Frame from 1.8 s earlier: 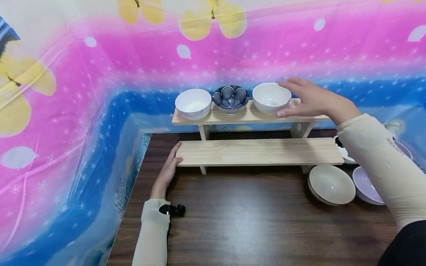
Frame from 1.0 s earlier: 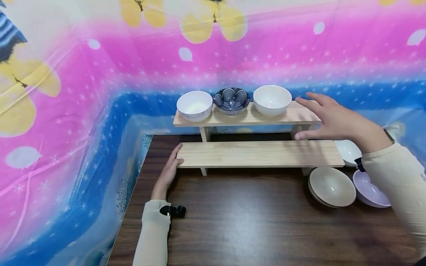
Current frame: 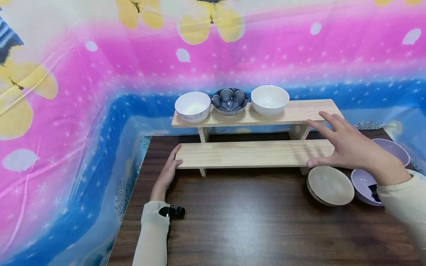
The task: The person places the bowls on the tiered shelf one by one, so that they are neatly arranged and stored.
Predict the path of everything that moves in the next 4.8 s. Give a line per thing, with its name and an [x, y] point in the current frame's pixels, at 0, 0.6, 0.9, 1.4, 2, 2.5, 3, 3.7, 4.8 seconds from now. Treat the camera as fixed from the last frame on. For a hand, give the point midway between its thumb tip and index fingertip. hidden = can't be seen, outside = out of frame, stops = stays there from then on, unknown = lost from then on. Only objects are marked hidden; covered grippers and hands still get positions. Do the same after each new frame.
right hand: [300, 143] [302, 156] [303, 162] [301, 170] [299, 175] [299, 178] [298, 183] [298, 184] [296, 191]

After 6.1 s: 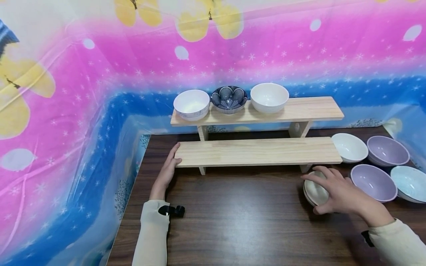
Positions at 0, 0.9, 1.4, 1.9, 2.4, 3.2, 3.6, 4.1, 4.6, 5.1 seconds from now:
beige bowl with brown rim: [326, 191] [326, 185] [327, 180] [325, 175] [325, 168] [323, 155] [321, 150] [323, 142] [325, 132] [325, 123]
right hand: [298, 190] [299, 185] [299, 181] [297, 175] [298, 169] [297, 156] [295, 152] [296, 143] [298, 133] [297, 124]

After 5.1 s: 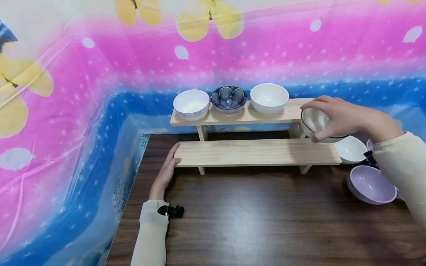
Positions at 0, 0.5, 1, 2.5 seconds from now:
beige bowl with brown rim: [325, 123] [325, 114] [325, 106] hidden
right hand: [297, 125] [296, 115] [295, 107] unknown

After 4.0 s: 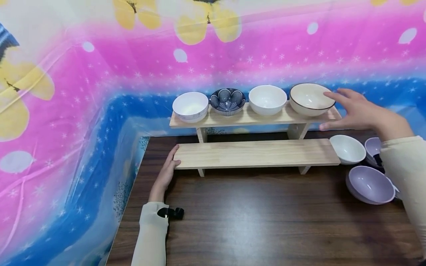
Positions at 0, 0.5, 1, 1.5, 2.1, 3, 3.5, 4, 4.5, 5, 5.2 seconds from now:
right hand: [314, 109] [322, 116] [333, 128] [339, 140] [343, 154] [342, 165] [338, 169] [336, 174] [333, 176] [330, 180] [331, 181]

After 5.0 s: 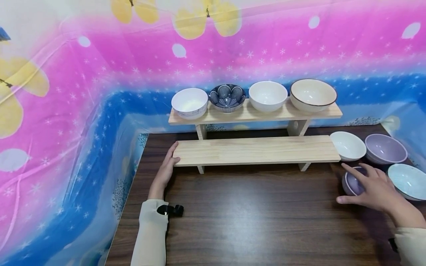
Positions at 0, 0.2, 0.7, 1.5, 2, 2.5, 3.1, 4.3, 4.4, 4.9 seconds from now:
purple bowl: [366, 185] [365, 187] [366, 189] [365, 187] [366, 185] [365, 180] [365, 176] [349, 162] [346, 161] [332, 157]
right hand: [330, 177] [331, 179] [336, 185] [335, 182] [337, 180] [334, 176] [334, 172] [318, 160] [316, 159] [302, 157]

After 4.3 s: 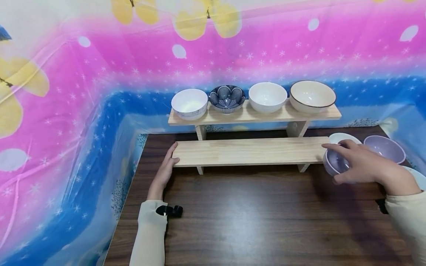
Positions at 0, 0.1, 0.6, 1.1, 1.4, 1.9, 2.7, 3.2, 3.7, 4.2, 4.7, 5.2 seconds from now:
purple bowl: [348, 163] [345, 162] [331, 158] [319, 154] [311, 150] [296, 147] [267, 146] [255, 145] [234, 145] [224, 147] [210, 147] [201, 149]
right hand: [317, 161] [315, 160] [301, 158] [290, 154] [284, 149] [271, 146] [247, 146] [235, 146] [217, 147] [206, 149] [194, 151] [186, 155]

